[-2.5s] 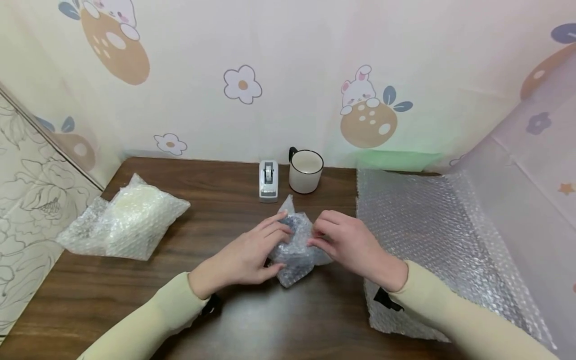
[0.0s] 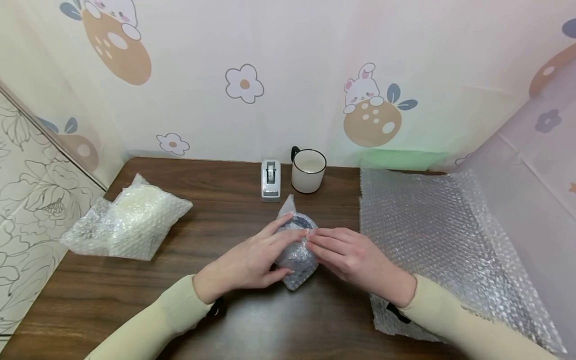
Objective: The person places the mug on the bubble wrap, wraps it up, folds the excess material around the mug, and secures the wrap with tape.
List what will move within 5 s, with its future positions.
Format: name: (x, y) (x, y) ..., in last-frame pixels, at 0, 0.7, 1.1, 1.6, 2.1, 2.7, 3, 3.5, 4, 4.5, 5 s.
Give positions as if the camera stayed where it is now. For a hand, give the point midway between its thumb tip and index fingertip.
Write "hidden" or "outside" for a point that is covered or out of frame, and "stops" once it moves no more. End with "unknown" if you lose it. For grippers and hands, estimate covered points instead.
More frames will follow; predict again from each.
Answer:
strip of clear tape: hidden hidden hidden hidden hidden (271, 196) (272, 205) (270, 199) (274, 197) (280, 194) (309, 214)
left hand: (307, 255) (272, 193) (277, 190) (281, 191) (283, 193) (279, 201) (281, 218) (277, 205) (271, 211) (286, 203) (309, 250)

